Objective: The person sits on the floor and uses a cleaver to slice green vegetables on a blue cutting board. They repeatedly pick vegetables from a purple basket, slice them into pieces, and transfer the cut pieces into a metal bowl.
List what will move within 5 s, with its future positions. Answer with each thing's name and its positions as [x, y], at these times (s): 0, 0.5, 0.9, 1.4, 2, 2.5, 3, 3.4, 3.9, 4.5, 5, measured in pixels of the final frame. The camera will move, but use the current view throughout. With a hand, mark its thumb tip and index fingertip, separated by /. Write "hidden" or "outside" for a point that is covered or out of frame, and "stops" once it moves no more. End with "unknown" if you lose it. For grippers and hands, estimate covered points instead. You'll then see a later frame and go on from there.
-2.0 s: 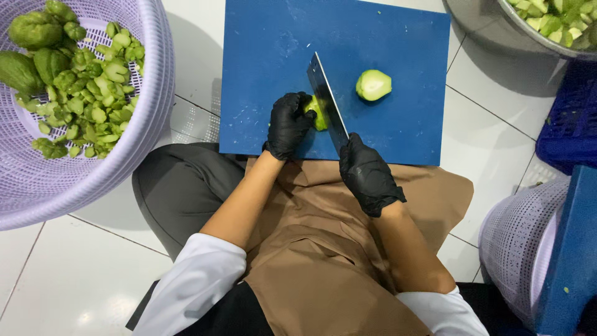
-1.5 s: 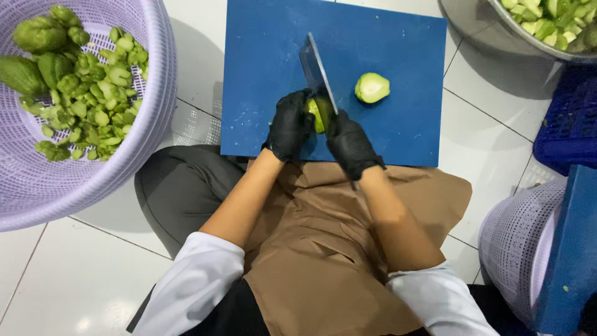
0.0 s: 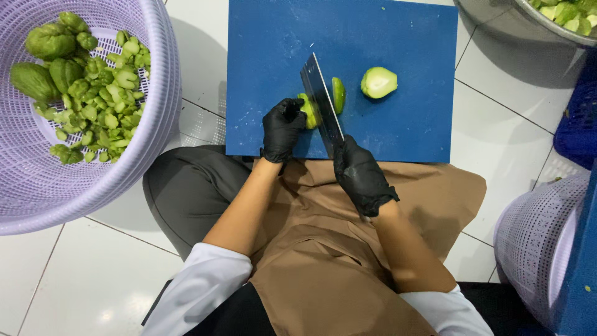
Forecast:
steel cleaver: [325, 107] [308, 80] [346, 97] [361, 111] [353, 104] [344, 86] [426, 81] [297, 119] [337, 100] [325, 102] [340, 89]
green chayote half: [308, 111] [304, 108] [311, 104] [329, 95] [329, 95] [329, 85] hidden hidden hidden hidden hidden
green chayote half: [379, 83] [379, 83] [379, 83] [379, 83] [379, 83] [379, 83] [375, 65] [252, 82] [317, 107] [315, 109] [311, 111]
left hand: [303, 115]/[302, 103] [310, 117]/[303, 104] [315, 94]/[312, 77] [330, 91]/[325, 75] [332, 93]/[326, 76] [337, 87]/[329, 73] [378, 71]/[375, 59] [248, 86]/[237, 66] [311, 113]/[310, 98] [311, 115]/[310, 105] [317, 118]/[326, 109]
right hand: [337, 149]/[337, 147] [315, 123]/[320, 119] [351, 130]/[348, 120] [366, 142]/[363, 143] [360, 135]/[360, 132] [348, 117]/[344, 112] [417, 119]/[414, 120] [311, 150]/[307, 148] [348, 138]/[349, 133] [342, 141]/[344, 138] [343, 115]/[340, 117]

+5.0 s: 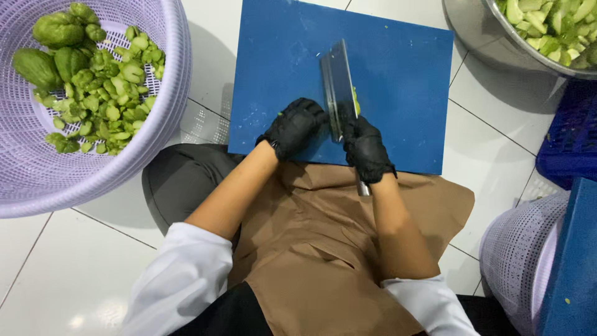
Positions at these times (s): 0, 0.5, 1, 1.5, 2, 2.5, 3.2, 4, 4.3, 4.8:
steel cleaver: [341, 102] [333, 113] [330, 124] [322, 109] [332, 106] [322, 116] [356, 96] [387, 106] [383, 106] [317, 122]
bunch of chayote slices: [355, 103] [355, 103] [355, 103] [355, 103] [355, 103] [355, 103] [355, 103] [355, 103] [344, 106] [336, 108]
left hand: [318, 128]/[327, 119] [305, 119]/[302, 104] [306, 120]/[302, 107] [307, 120]/[304, 107] [306, 117]/[303, 103] [308, 117]/[306, 108] [311, 105]/[311, 86] [333, 96]/[328, 83] [349, 119]/[349, 108] [295, 120]/[281, 98]
right hand: [343, 126]/[340, 128] [340, 147]/[344, 139] [341, 160]/[342, 157] [330, 150]/[333, 141] [340, 140]/[343, 137] [335, 153]/[338, 150] [355, 121]/[353, 129] [382, 134]/[378, 136] [376, 138]/[373, 137] [323, 148]/[319, 149]

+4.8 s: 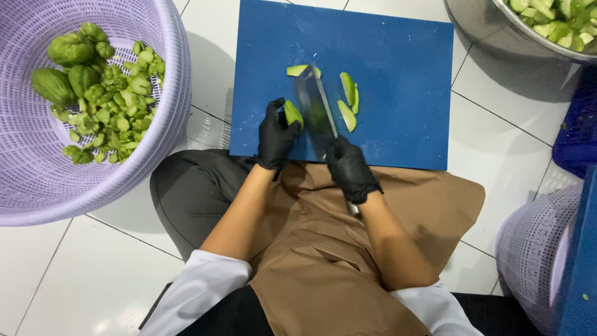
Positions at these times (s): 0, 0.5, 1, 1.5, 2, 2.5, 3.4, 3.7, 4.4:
steel cleaver: [319, 121] [312, 114] [307, 112] [296, 90] [352, 95] [337, 109] [404, 103] stops
bunch of chayote slices: [345, 101] [345, 101] [345, 101] [345, 101] [345, 101] [345, 101] [345, 101] [333, 99] [365, 89]
left hand: [298, 121]/[283, 100] [297, 124]/[292, 111] [299, 126]/[294, 113] [300, 117]/[293, 104] [293, 113]/[287, 98] [309, 96]/[323, 96] [296, 68]/[306, 46] [308, 87]/[310, 70] [367, 90]/[368, 69]
right hand: [326, 147]/[322, 148] [327, 151]/[329, 146] [321, 153]/[322, 145] [298, 132]/[305, 125] [357, 122]/[355, 123] [348, 137]/[346, 136] [397, 126]/[418, 132] [333, 100]/[358, 77] [354, 91]/[354, 70]

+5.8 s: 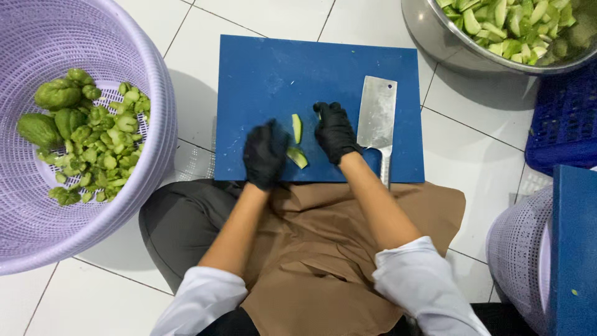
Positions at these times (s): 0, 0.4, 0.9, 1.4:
chayote slice: [297, 128] [304, 129] [300, 133] [320, 140]
chayote slice: [297, 157] [297, 150] [298, 142] [299, 134]
left hand: [287, 139]/[274, 122] [293, 151]/[283, 129] [303, 134]/[296, 118] [308, 138]/[309, 122]
right hand: [322, 123]/[315, 104] [307, 134]/[301, 119] [298, 123]/[294, 120] [324, 119]/[313, 117]

